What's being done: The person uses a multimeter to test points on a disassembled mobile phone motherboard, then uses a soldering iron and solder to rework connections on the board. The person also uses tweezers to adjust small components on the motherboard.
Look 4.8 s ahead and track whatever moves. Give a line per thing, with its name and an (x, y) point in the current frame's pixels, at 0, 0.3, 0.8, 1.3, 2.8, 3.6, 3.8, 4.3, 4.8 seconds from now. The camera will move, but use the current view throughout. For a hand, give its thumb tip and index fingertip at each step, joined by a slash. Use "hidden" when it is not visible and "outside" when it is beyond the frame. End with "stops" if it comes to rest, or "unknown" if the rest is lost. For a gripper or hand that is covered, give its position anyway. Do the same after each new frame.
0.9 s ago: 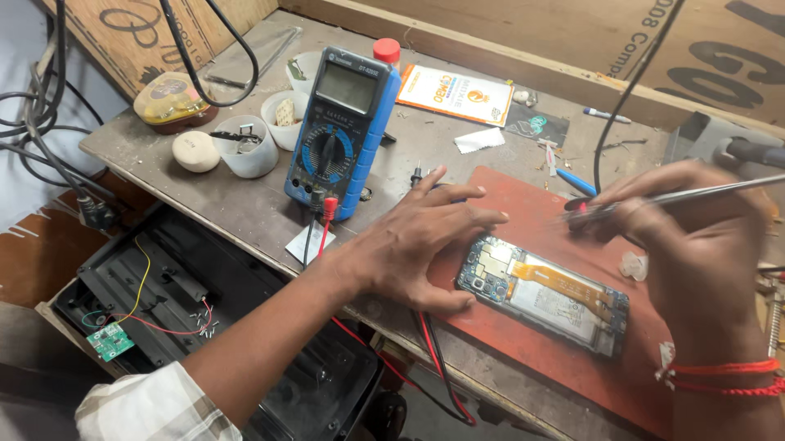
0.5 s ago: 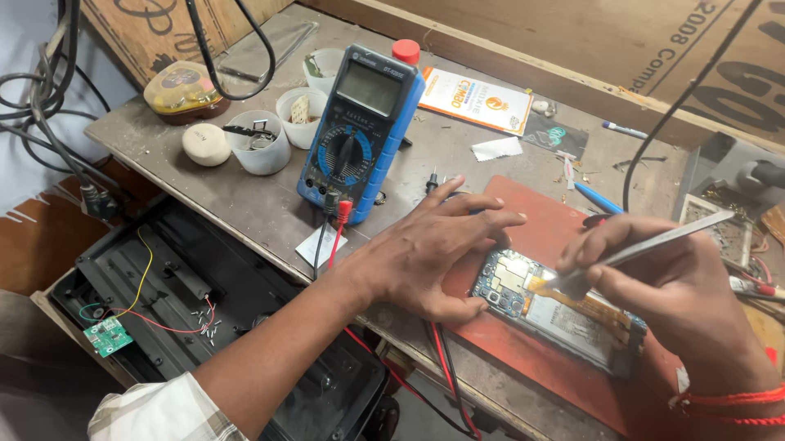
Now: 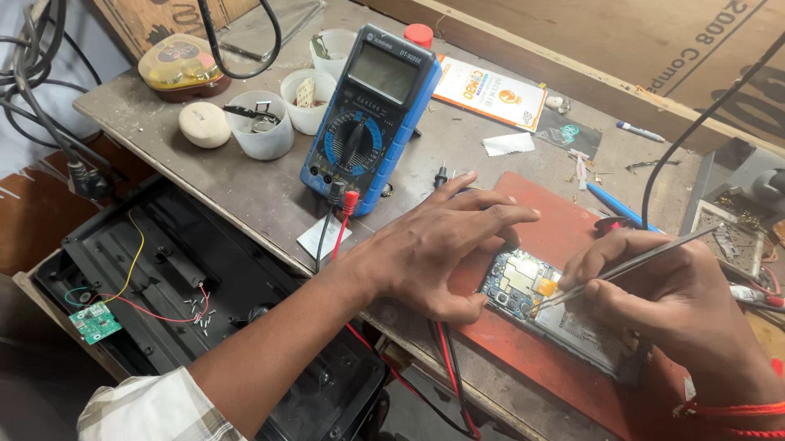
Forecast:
metal tweezers: (626, 268) (624, 268) (620, 266) (618, 242) (599, 268) (605, 264) (623, 265) (611, 264) (610, 264)
left hand: (470, 306)/(534, 210) (469, 304)/(534, 208) (473, 304)/(533, 207) (475, 302)/(534, 205) (473, 272)/(531, 201) (476, 285)/(531, 203) (480, 296)/(534, 203) stops
right hand: (590, 288)/(592, 282) (584, 290)/(589, 289) (588, 291)/(583, 301) (589, 250)/(580, 240) (571, 286)/(564, 269) (587, 280)/(577, 269) (592, 282)/(582, 273) (583, 281)/(575, 275) (582, 282)/(575, 274)

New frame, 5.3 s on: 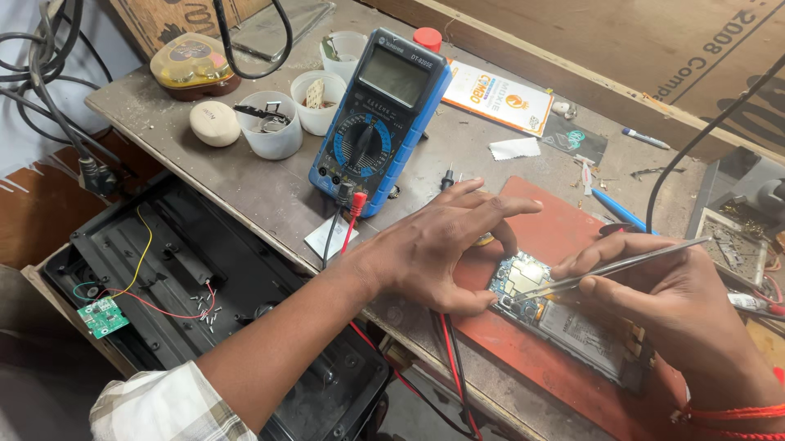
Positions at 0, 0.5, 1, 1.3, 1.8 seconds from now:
metal tweezers: (613, 267) (612, 267) (719, 262) (641, 256) (550, 248)
left hand: (483, 302)/(541, 206) (482, 301)/(540, 204) (484, 300)/(538, 200) (488, 293)/(530, 188) (491, 278)/(501, 202)
right hand: (586, 284)/(578, 276) (584, 284)/(581, 274) (631, 246)/(632, 246) (630, 233)/(628, 221) (578, 259)/(591, 245)

